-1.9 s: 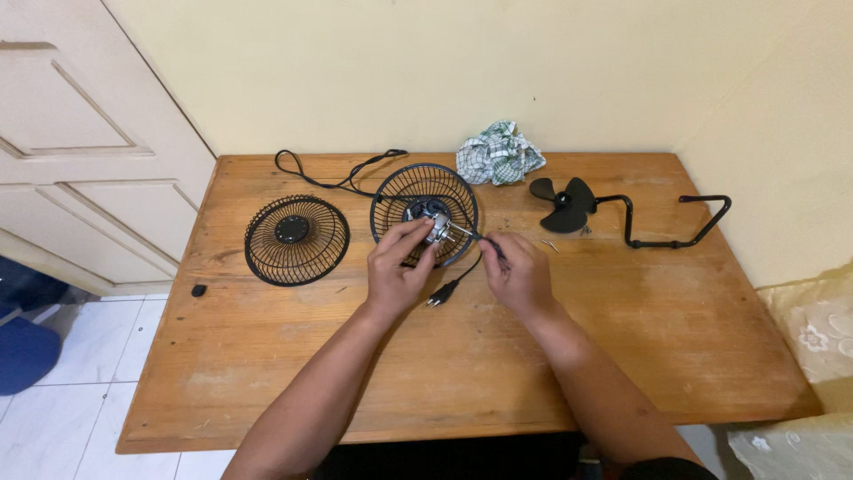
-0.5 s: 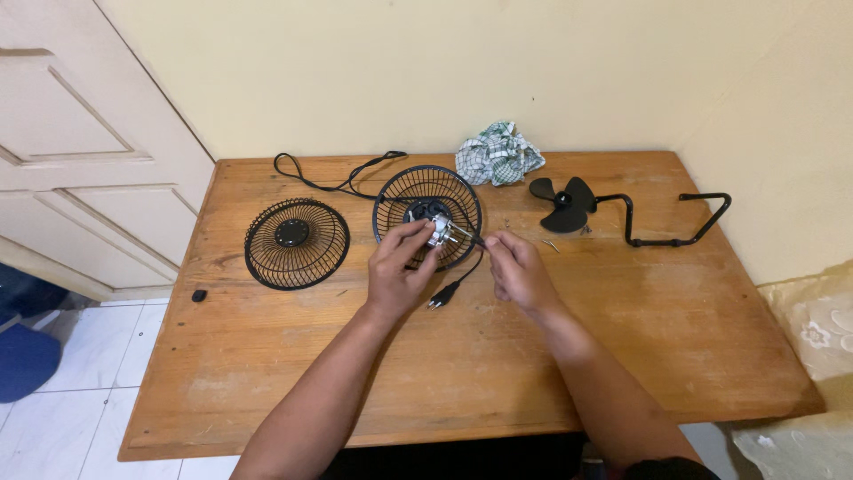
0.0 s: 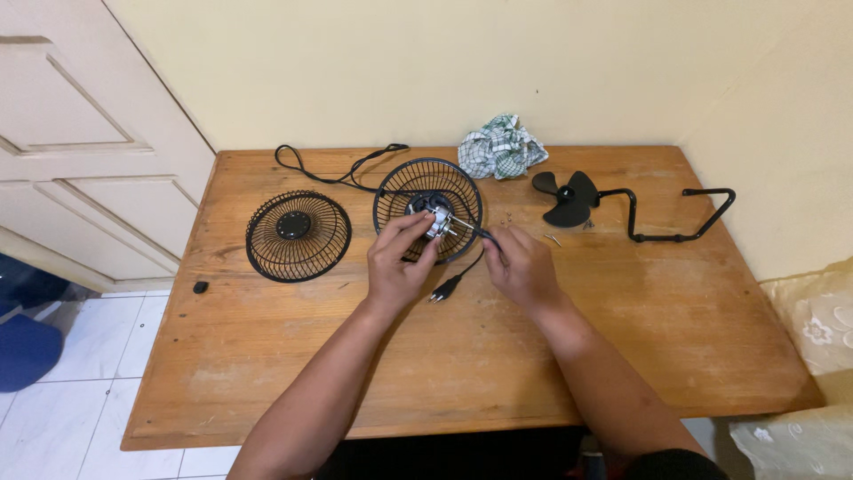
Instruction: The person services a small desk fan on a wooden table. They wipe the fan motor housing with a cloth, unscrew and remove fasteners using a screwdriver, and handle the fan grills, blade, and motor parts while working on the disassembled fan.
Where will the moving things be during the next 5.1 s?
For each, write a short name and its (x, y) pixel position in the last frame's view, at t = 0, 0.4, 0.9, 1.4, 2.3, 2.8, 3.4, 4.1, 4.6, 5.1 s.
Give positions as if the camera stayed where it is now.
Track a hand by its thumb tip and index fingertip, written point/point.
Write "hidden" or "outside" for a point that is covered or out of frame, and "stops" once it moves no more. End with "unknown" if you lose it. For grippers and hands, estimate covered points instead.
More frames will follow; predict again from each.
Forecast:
black-handled screwdriver: (481, 232) (482, 238) (478, 247) (475, 237) (485, 238) (486, 244) (487, 245) (548, 255) (540, 276) (540, 276)
left hand: (436, 239)/(430, 215) (439, 241)/(435, 216) (434, 235)/(424, 212) (437, 240)/(431, 216) (438, 242)/(434, 219) (435, 240)/(430, 215) (436, 242)/(432, 219) (433, 237)/(426, 214) (419, 229)/(412, 208) (419, 226)/(414, 206)
right hand: (484, 240)/(488, 231) (489, 239)/(485, 251) (473, 251)/(486, 237) (486, 240)/(491, 229) (490, 235)/(482, 254) (485, 240)/(492, 233) (483, 239)/(481, 250) (526, 259)/(527, 250) (505, 243)/(509, 235) (501, 238)/(498, 231)

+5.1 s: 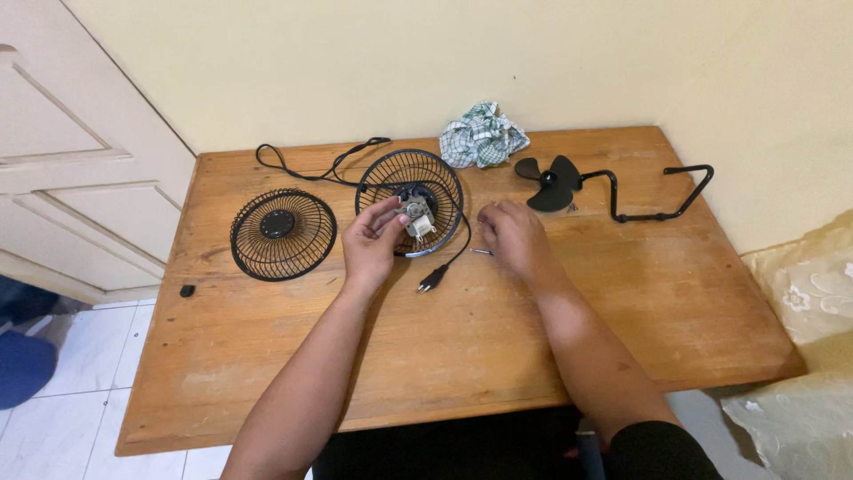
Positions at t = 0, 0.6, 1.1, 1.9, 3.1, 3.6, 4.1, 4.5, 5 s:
right hand: (487, 225)/(483, 219) (444, 204)/(445, 193) (420, 205)/(417, 194) (425, 198)/(422, 189) (425, 215)/(420, 203) (424, 217)/(419, 205) stops

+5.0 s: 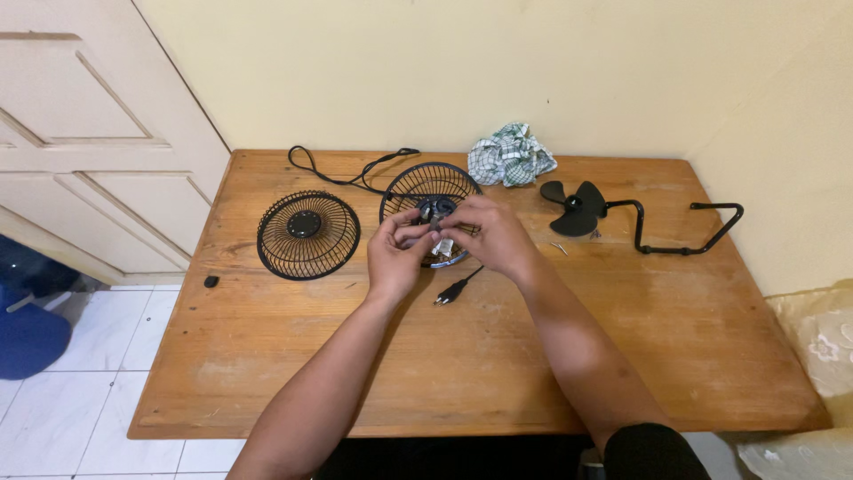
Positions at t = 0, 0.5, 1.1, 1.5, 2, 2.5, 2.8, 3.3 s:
small metal fan motor: (441, 236) (441, 233) (451, 235) (450, 230) (447, 221) stops
right hand: (444, 235)/(444, 222) (447, 227)/(443, 204) (456, 251)/(446, 211) (454, 248)/(446, 214) (461, 225)/(458, 206) (456, 227)/(459, 224) stops

